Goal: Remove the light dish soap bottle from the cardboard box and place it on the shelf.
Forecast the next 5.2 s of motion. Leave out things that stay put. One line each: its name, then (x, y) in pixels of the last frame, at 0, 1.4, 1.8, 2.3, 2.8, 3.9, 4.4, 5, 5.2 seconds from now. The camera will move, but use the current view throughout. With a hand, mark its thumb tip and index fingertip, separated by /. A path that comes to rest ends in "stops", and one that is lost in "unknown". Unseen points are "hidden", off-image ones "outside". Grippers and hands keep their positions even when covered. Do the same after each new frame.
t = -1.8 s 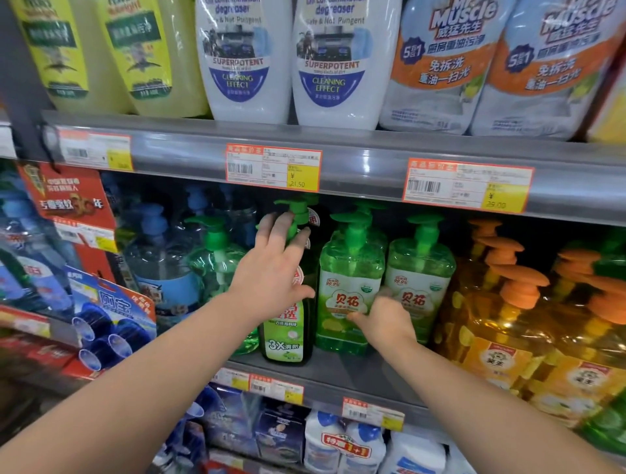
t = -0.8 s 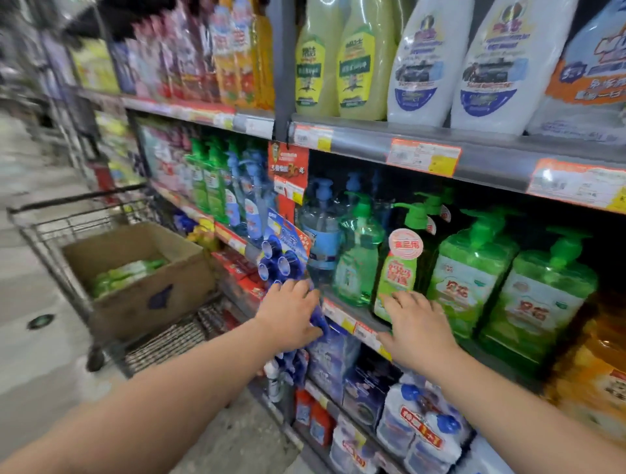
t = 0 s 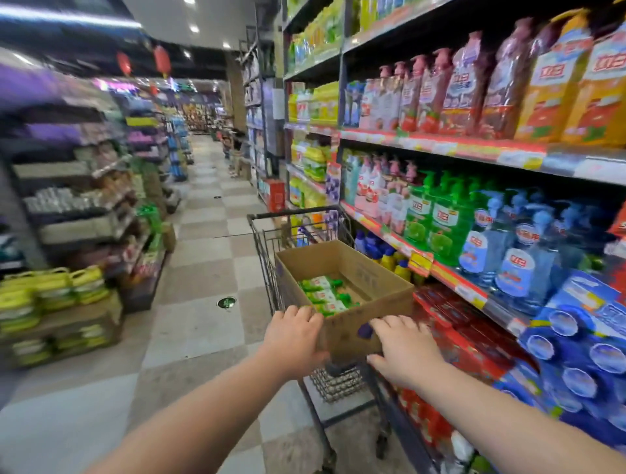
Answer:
light green dish soap pump bottle: hidden (339, 321) (339, 321) (339, 321) (338, 321) (345, 266) (365, 324) outside outside
left hand: (331, 350)/(320, 314) (326, 262)/(326, 252) (331, 281)/(334, 276) (340, 304)/(346, 300) (334, 309)/(339, 307) (346, 267)/(352, 265) (360, 323)/(380, 324) outside outside
right hand: (365, 352)/(368, 317) (345, 270)/(354, 263) (349, 290)/(360, 293) (349, 308)/(367, 319) (345, 309)/(363, 323) (354, 254)/(378, 253) (382, 308)/(424, 312) outside outside

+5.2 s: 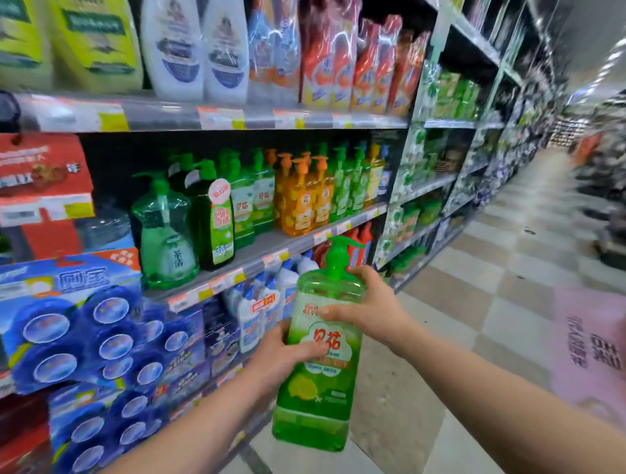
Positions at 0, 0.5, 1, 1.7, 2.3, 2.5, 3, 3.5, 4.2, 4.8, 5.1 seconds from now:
light green dish soap pump bottle: (321, 354) (313, 272) (304, 213) (281, 196) (276, 198) (274, 196) stops
left hand: (329, 357)/(321, 332) (315, 273)/(304, 261) (310, 214)/(290, 210) (268, 179)/(248, 151) (258, 185)/(234, 146) (257, 184)/(234, 146) (253, 185)/(234, 148) (250, 187)/(235, 148) (257, 179)/(240, 142) (269, 251)/(244, 238) (218, 331)/(176, 316)
right hand: (320, 310)/(341, 272) (310, 242)/(324, 214) (296, 197)/(294, 171) (274, 191)/(271, 164) (277, 196)/(270, 171) (275, 191)/(269, 169) (271, 189)/(264, 165) (272, 193)/(269, 170) (278, 186)/(270, 159) (282, 234)/(261, 211) (238, 289)/(207, 262)

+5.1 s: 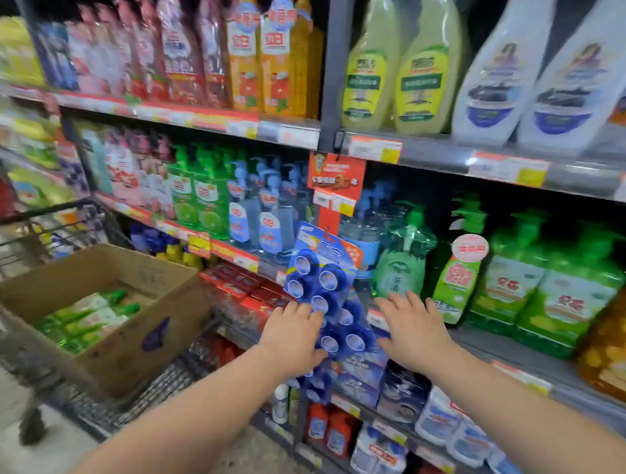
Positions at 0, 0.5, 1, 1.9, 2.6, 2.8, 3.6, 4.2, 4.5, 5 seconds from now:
light green dish soap pump bottle: (103, 330) (103, 330) (103, 330) (103, 330) (104, 333) (105, 335) (95, 292) (106, 303) (92, 406) outside
left hand: (326, 346)/(319, 308) (8, 394)/(6, 353) outside (72, 307)/(82, 294) (82, 337)/(98, 326) (83, 339)/(100, 327) (85, 300)/(97, 298) (94, 315)/(104, 304) (48, 422)/(99, 412) outside
right hand: (373, 335)/(375, 293) (74, 373)/(85, 327) (27, 331)/(31, 301) (108, 304)/(127, 296) (111, 327)/(136, 331) (110, 325)/(134, 338) (104, 281)/(113, 281) (125, 285)/(146, 288) (133, 381)/(159, 381) outside

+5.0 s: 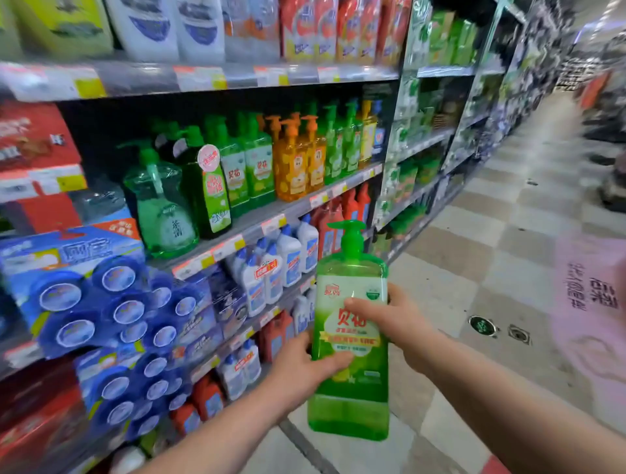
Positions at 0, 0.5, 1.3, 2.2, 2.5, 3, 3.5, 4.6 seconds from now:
light green dish soap pump bottle: (349, 340) (320, 218) (261, 160) (246, 177) (242, 177) (238, 174) (240, 173) hidden
left hand: (351, 358)/(340, 344) (325, 232)/(314, 225) (264, 179)/(245, 169) (247, 152)/(222, 111) (240, 153)/(220, 111) (232, 158)/(215, 114) (234, 168)/(217, 132) outside
right hand: (343, 305)/(348, 294) (316, 202)/(320, 197) (261, 160)/(261, 142) (255, 192)/(256, 181) (250, 191)/(253, 180) (245, 189)/(252, 178) (255, 178)/(256, 172) outside/(142, 463)

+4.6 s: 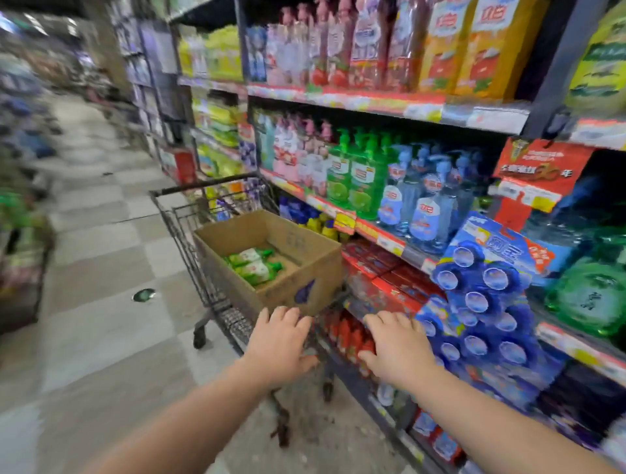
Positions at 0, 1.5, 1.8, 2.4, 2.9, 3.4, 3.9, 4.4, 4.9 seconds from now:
light green dish soap pump bottle: hidden (281, 307) (281, 307) (278, 303) (272, 301) (270, 267) (279, 234) (300, 329) outside
left hand: (321, 351)/(311, 311) (252, 256)/(255, 246) (259, 266)/(266, 260) (269, 292)/(275, 295) (265, 299)/(269, 301) (264, 261)/(271, 260) (272, 230)/(279, 221) (280, 324)/(303, 312) outside
right hand: (355, 348)/(362, 315) (268, 266)/(281, 261) (275, 275)/(290, 278) (282, 293)/(292, 307) (271, 279)/(281, 300) (274, 252)/(280, 267) (285, 217)/(295, 232) (309, 300)/(322, 315) outside

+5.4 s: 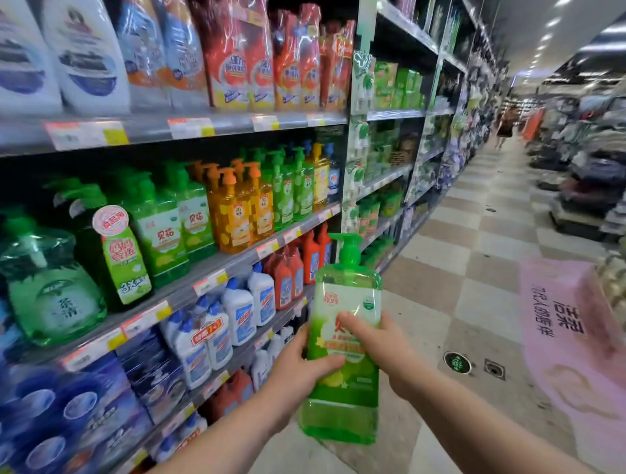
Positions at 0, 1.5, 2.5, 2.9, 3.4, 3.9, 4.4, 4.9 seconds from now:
light green dish soap pump bottle: (158, 235) (158, 235) (158, 235) (165, 233) (167, 229) (168, 227) (164, 223) (166, 220)
light green dish soap pump bottle: (343, 347) (209, 219) (208, 216) (206, 216) (201, 215) (203, 215) (196, 213) (196, 212)
left hand: (348, 363)/(336, 331) (188, 192)/(156, 156) (191, 203)/(166, 173) (162, 211)/(149, 167) (162, 209)/(149, 167) (159, 217)/(148, 165) (154, 215)/(141, 166) (167, 202)/(148, 160)
right hand: (339, 319)/(342, 315) (208, 229)/(211, 206) (209, 219)/(199, 179) (206, 214)/(197, 180) (203, 214)/(192, 179) (205, 216)/(193, 177) (200, 213)/(190, 178) (199, 210)/(191, 170)

